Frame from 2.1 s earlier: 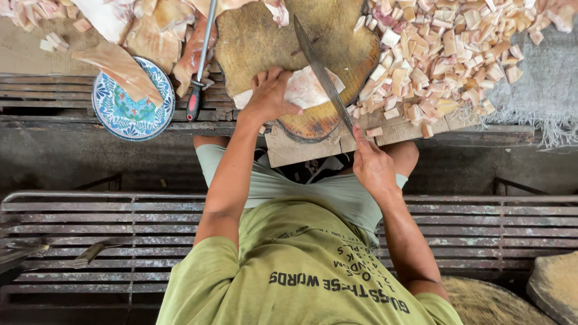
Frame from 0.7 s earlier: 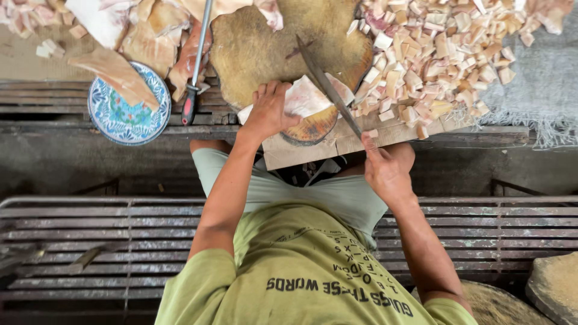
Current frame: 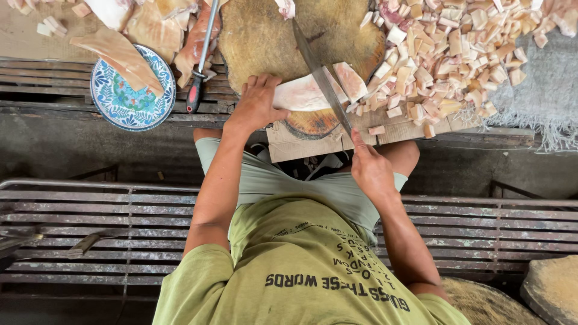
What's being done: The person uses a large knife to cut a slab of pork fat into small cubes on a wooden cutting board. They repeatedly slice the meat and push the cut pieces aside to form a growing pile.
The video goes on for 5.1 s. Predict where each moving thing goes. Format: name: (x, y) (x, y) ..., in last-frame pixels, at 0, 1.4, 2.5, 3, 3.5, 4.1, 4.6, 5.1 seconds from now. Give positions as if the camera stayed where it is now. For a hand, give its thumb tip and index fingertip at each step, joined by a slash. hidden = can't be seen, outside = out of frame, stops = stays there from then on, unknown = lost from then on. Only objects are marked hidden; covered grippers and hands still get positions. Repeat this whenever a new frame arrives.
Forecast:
large knife: (325, 87) (343, 72) (443, 63) (319, 88) (315, 90) (309, 90) (354, 73) (327, 93)
slab of pork fat: (305, 92) (314, 86) (320, 82) (326, 79) (330, 80) (330, 79) (341, 76) (341, 76)
left hand: (287, 117)/(279, 80) (279, 106)/(278, 85) (284, 102)/(279, 85) (289, 104)/(282, 81) (291, 120)/(295, 97) (302, 115)/(292, 93) (300, 115)/(290, 93) (288, 103)/(293, 84)
right hand: (355, 151)/(355, 124) (370, 150)/(375, 124) (385, 154)/(410, 141) (351, 154)/(351, 127) (345, 158)/(344, 132) (340, 159)/(339, 132) (358, 154)/(366, 134) (352, 162)/(353, 136)

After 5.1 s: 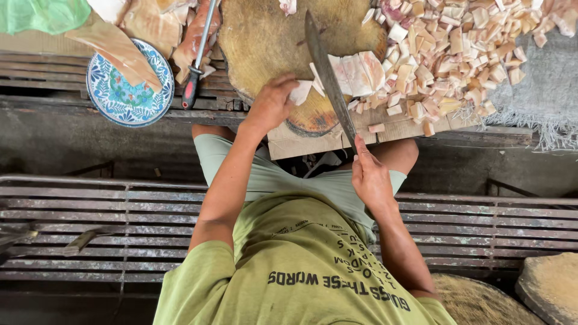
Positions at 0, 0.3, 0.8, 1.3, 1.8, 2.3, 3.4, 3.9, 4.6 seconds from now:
large knife: (333, 90) (325, 88) (316, 92) (319, 80) (391, 76) (394, 82) (401, 72) (372, 73) (384, 72)
slab of pork fat: (352, 74) (352, 74) (352, 74) (352, 74) (352, 74) (383, 63) hidden hidden hidden
left hand: (293, 100)/(298, 81) (300, 103)/(300, 88) (297, 107)/(295, 92) (295, 108)/(292, 94) (327, 55)/(323, 35) (347, 49)/(345, 41) (308, 114)/(305, 90) (311, 108)/(305, 91) (316, 114)/(303, 91)
right hand: (356, 161)/(359, 135) (354, 159)/(355, 132) (351, 162)/(351, 133) (352, 157)/(354, 132) (396, 150)/(403, 125) (396, 157)/(406, 131) (391, 153)/(406, 136) (379, 153)/(390, 131) (373, 155)/(389, 135)

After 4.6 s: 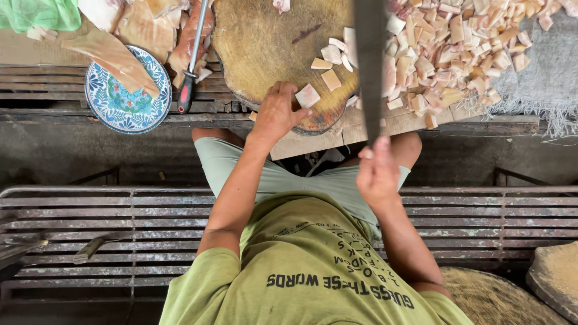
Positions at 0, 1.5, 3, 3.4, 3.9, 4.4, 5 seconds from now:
large knife: (370, 68) (387, 71) (329, 75) (312, 86) (307, 90) (368, 72) (415, 66)
strip of pork fat: hidden (356, 68) (305, 99) (304, 97) (304, 101) hidden hidden
left hand: (307, 114)/(293, 92) (348, 63)/(354, 53) (305, 112)/(298, 91) (307, 114)/(296, 94) (305, 118)/(284, 95) (337, 92)/(351, 72) (377, 63)/(376, 44)
right hand: (366, 152)/(379, 130) (387, 145)/(397, 120) (359, 153)/(362, 126) (346, 159)/(344, 131) (346, 162)/(344, 136) (379, 141)/(384, 115) (405, 138)/(418, 113)

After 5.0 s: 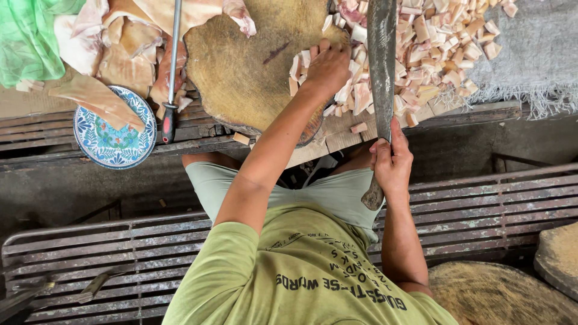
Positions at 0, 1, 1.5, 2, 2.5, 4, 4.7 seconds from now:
large knife: (382, 72) (359, 78) (333, 82) (302, 88) (302, 94) (284, 113) (317, 77)
strip of pork fat: hidden hidden hidden hidden hidden (234, 90) (289, 104)
left hand: (348, 72)/(345, 54) (282, 131)/(271, 112) (283, 127)/(273, 111) (285, 127)/(273, 112) (281, 129)/(267, 114) (229, 92)/(225, 84) (287, 119)/(279, 98)
right hand: (384, 143)/(392, 117) (362, 159)/(371, 141) (353, 159)/(359, 138) (341, 167)/(341, 145) (340, 161)/(338, 137) (336, 173)/(331, 150) (346, 146)/(347, 122)

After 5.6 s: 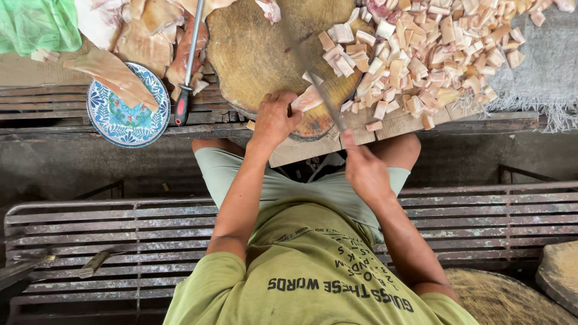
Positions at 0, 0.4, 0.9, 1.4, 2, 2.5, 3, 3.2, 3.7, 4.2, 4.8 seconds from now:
large knife: (320, 85) (354, 69) (336, 81) (385, 46) (420, 58) (364, 69) (343, 70) (344, 74) (333, 83) (321, 89) (325, 88)
strip of pork fat: hidden hidden hidden hidden hidden (331, 90) (320, 97) (315, 98) (312, 101) (310, 105) (306, 111)
left hand: (299, 112)/(293, 97) (304, 112)/(295, 102) (292, 97)/(284, 91) (344, 85)/(345, 75) (367, 78)/(368, 64) (318, 102)/(320, 94) (307, 113)/(310, 99) (301, 114)/(301, 102) (300, 116)/(299, 113) (301, 117)/(301, 114) (303, 119)/(300, 117)
right hand: (353, 153)/(354, 127) (363, 151)/(369, 133) (362, 159)/(365, 135) (397, 115)/(408, 90) (414, 126)/(425, 100) (378, 142)/(385, 117) (365, 149)/(371, 124) (369, 150)/(372, 126) (360, 155)/(361, 129) (356, 162)/(355, 135) (356, 163)/(358, 139)

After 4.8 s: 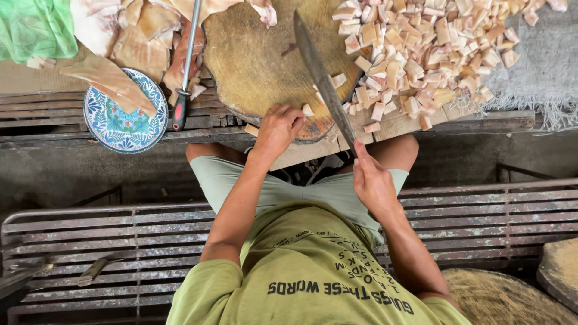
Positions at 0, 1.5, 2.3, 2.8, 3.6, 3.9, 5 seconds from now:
large knife: (325, 87) (346, 21) (347, 18) (344, 12) (394, 30) (359, 52) (385, 38)
large white sheet of pork skin: hidden outside outside outside (287, 31) (283, 55) (293, 36)
left hand: (303, 119)/(300, 117) outside outside outside outside (250, 65)/(239, 63) (258, 38)/(252, 35)
right hand: (357, 162)/(358, 139) (356, 89)/(364, 58) (354, 87)/(363, 57) (353, 85)/(361, 55) (384, 104)/(399, 74) (365, 124)/(374, 97) (383, 117)/(394, 89)

